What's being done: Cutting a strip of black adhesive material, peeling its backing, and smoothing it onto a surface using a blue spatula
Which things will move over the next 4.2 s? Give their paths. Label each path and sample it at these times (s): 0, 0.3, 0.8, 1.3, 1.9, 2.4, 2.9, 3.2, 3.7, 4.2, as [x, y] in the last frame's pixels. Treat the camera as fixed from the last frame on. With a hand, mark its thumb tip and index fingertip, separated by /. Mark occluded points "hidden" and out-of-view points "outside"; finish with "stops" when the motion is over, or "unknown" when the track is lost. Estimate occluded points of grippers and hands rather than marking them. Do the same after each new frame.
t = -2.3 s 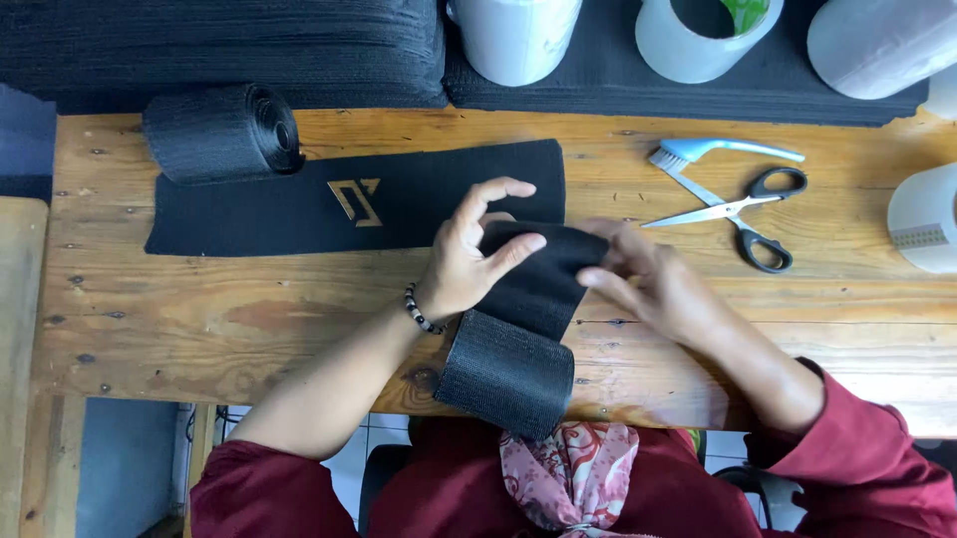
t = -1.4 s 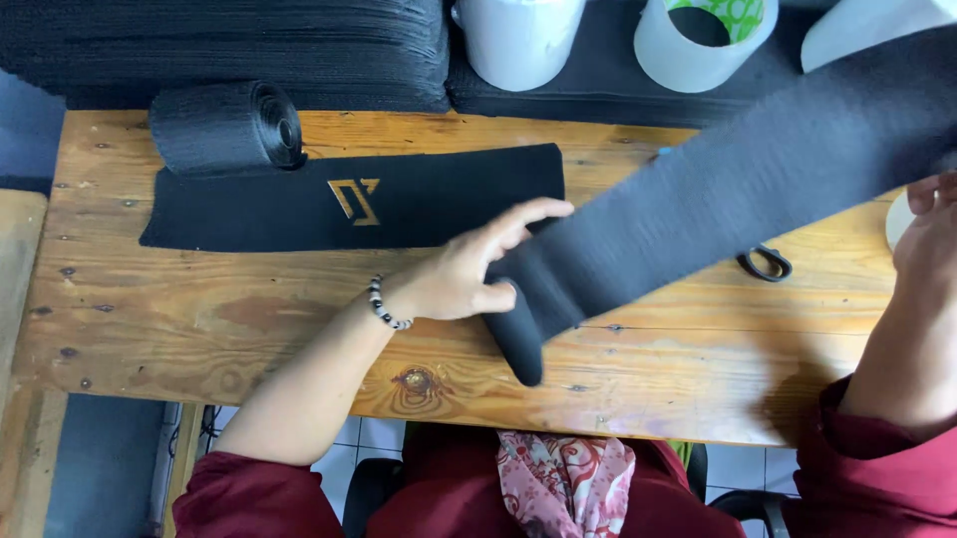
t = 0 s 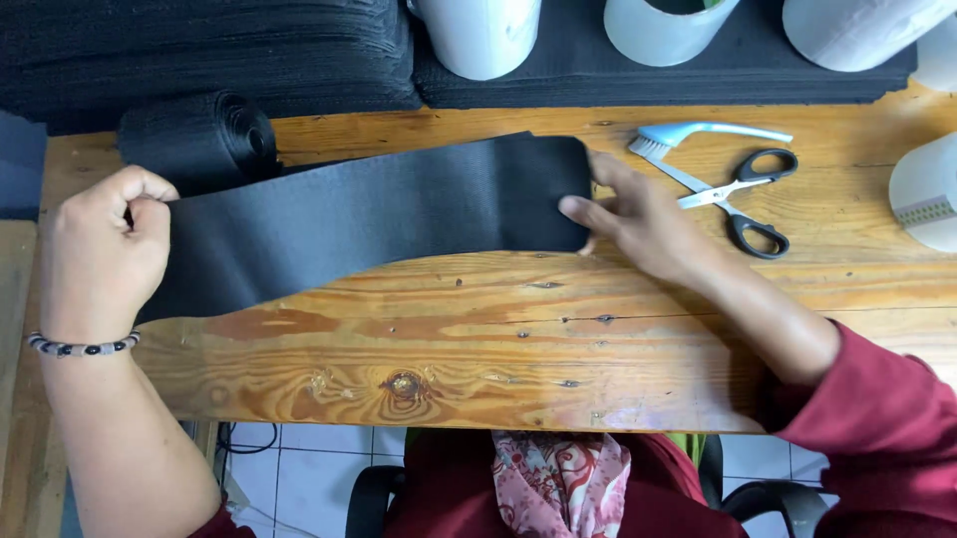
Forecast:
plain black fabric strip: [366, 217] [340, 231] [463, 233] [515, 244] [551, 248] [707, 158] [664, 227] [667, 223] [621, 230] [753, 251]
black logo strip with white backing: [336, 161] [336, 161] [438, 185] [447, 205] [447, 205] [447, 205] [447, 205] [447, 205] [447, 205] [524, 207]
roll of black material: [197, 139] [197, 139] [252, 144] [298, 144] [245, 143] [151, 139] [185, 143] stops
left hand: [144, 211]/[179, 209] [185, 203]/[179, 209] [324, 204]/[313, 216] [380, 235]/[368, 172] [240, 203]/[241, 109] [162, 167]/[107, 132] unknown
right hand: [563, 207]/[548, 174] [513, 203]/[522, 205] [640, 205]/[639, 206] [716, 194]/[717, 197] [719, 194]/[718, 198] [740, 198]/[731, 197] [717, 201]/[702, 194] [714, 196]/[702, 193] [713, 195]/[709, 191] [772, 172]/[756, 158]

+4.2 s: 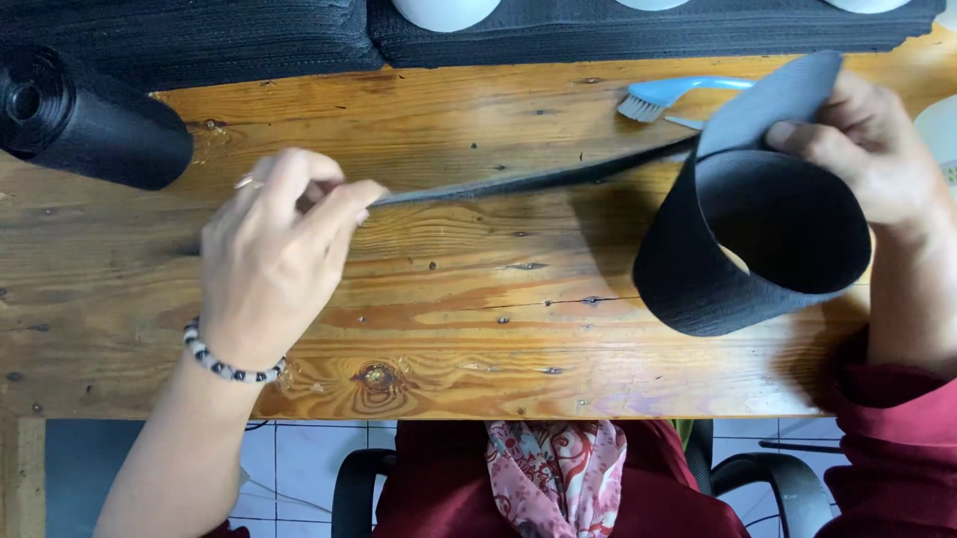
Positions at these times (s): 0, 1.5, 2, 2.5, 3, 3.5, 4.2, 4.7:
plain black fabric strip: [752, 224] [688, 169] [579, 144] [503, 258] [512, 238] [494, 239] [475, 244] [461, 253]
black logo strip with white backing: [493, 185] [409, 274] [480, 169] [480, 169] [480, 169] [480, 169] [454, 182] [355, 195]
left hand: [357, 211]/[377, 187] [566, 331]/[516, 186] [413, 194]/[398, 160] [370, 260]/[370, 232] [315, 265]/[286, 268] [304, 247]/[288, 185] [290, 244]/[268, 212] [257, 235]/[250, 182]
right hand: [776, 134]/[758, 118] [792, 111]/[792, 141] [768, 135]/[781, 95] [799, 170]/[735, 168] [717, 181]/[709, 124] [694, 190]/[702, 156] [684, 208]/[711, 154] [690, 228]/[687, 166]

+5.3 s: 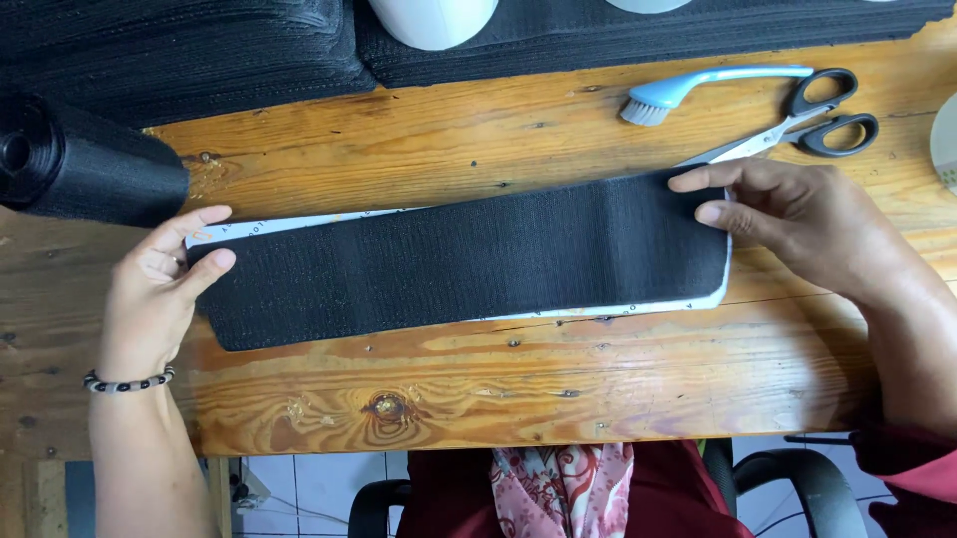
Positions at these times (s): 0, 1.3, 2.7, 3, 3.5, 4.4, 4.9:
plain black fabric strip: [464, 260] [468, 263] [421, 257] stops
black logo strip with white backing: [321, 223] [468, 321] [194, 299] stops
light blue brush: [706, 76] [706, 76] [694, 71] [672, 92] [729, 77] [684, 185] [702, 161]
black-handled scissors: [778, 134] [778, 134] [778, 134] [778, 134] [902, 101] [860, 76] [860, 76]
left hand: [231, 255]/[223, 211] [295, 253]/[301, 192] [574, 302]/[610, 242] [567, 300]/[602, 239] stops
right hand: [701, 217]/[677, 185] [685, 206]/[676, 156] [732, 95]/[733, 52] [716, 100]/[726, 85] [732, 111]/[770, 85] [713, 213]/[711, 204] [708, 166]/[722, 168]

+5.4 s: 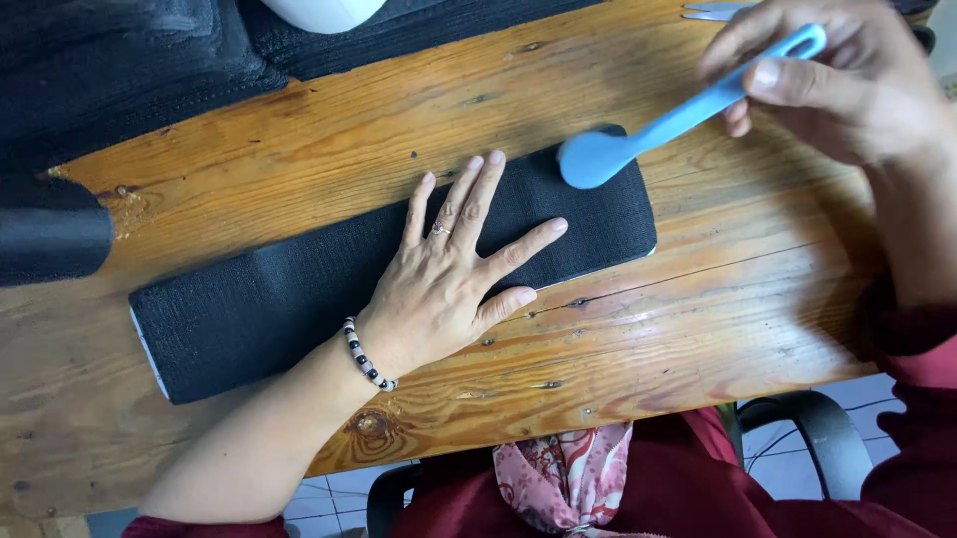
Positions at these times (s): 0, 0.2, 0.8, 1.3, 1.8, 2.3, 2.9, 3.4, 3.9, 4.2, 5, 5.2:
light blue brush: [685, 115] [676, 118] [675, 108] [690, 93] [725, 84] [700, 141] [688, 194] [697, 170] [685, 148] [686, 139] [664, 179] [686, 146]
right hand: [749, 84]/[706, 65] [733, 42]/[664, 110] [748, 23]/[682, 84] [776, 17]/[711, 74] [809, 13]/[758, 59] [755, 61]/[705, 124] [714, 120]/[690, 177] [726, 90]/[693, 151] [720, 71]/[681, 129] [724, 62]/[680, 122] [686, 113]/[655, 170] [722, 73]/[681, 132]

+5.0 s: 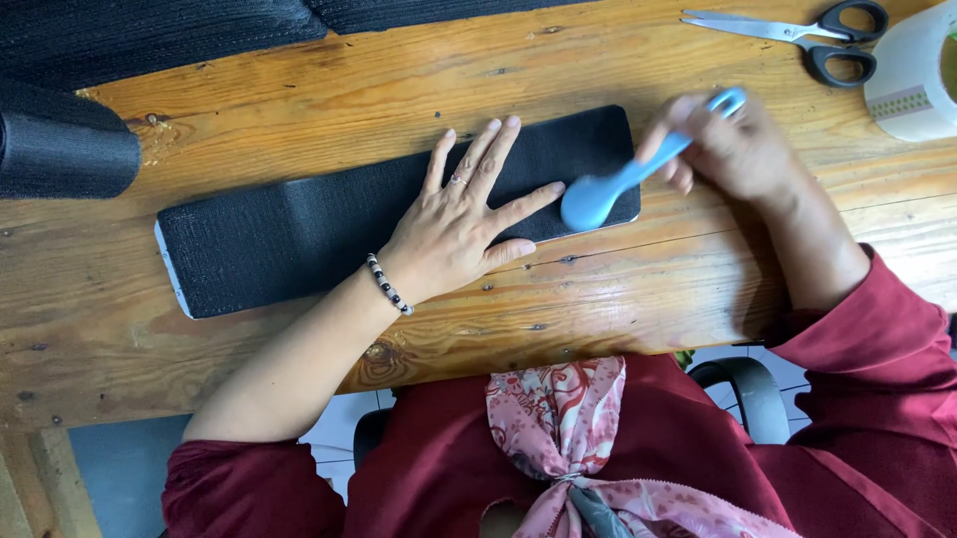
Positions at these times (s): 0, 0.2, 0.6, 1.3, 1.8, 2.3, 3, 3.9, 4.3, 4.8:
light blue brush: [649, 161] [670, 135] [664, 175] [684, 101] [660, 156] [717, 62] [742, 67] [719, 124] [711, 135] [708, 158]
right hand: [674, 106]/[642, 154] [706, 76]/[668, 123] [685, 108]/[659, 158] [735, 44]/[685, 90] [693, 93]/[658, 139] [791, 5]/[730, 46] [803, 6]/[750, 53] [758, 56]/[719, 111] [741, 61]/[706, 116] [725, 86]/[701, 136]

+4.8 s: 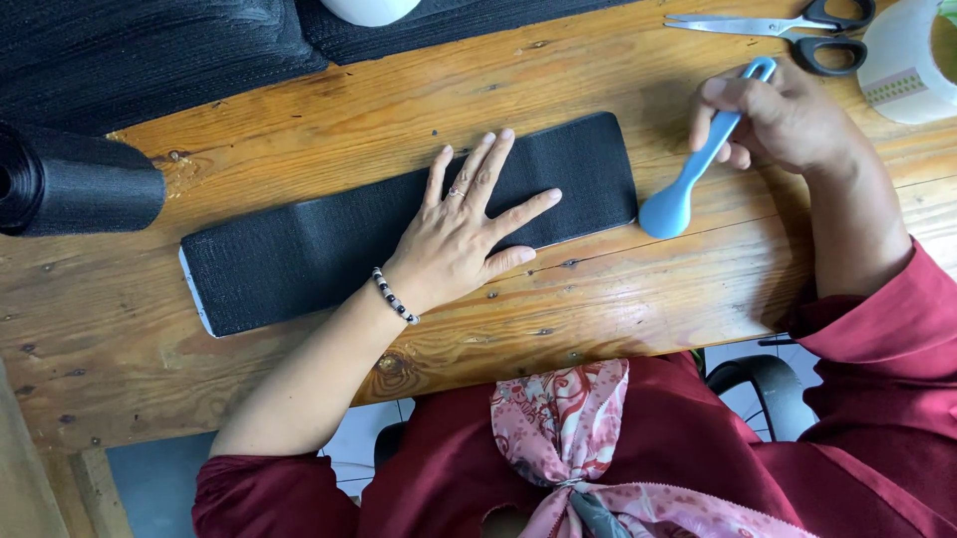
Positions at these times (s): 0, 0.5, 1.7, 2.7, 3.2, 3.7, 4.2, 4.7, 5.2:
light blue brush: [703, 154] [700, 154] [698, 141] [701, 133] [759, 63] [746, 81] [716, 102] [720, 91] [668, 81]
right hand: [713, 83]/[694, 133] [712, 83]/[693, 132] [714, 67]/[690, 121] [719, 69]/[692, 119] [808, 4]/[761, 58] [788, 12]/[743, 71] [756, 35]/[714, 92] [767, 29]/[719, 84] [724, 27]/[682, 69]

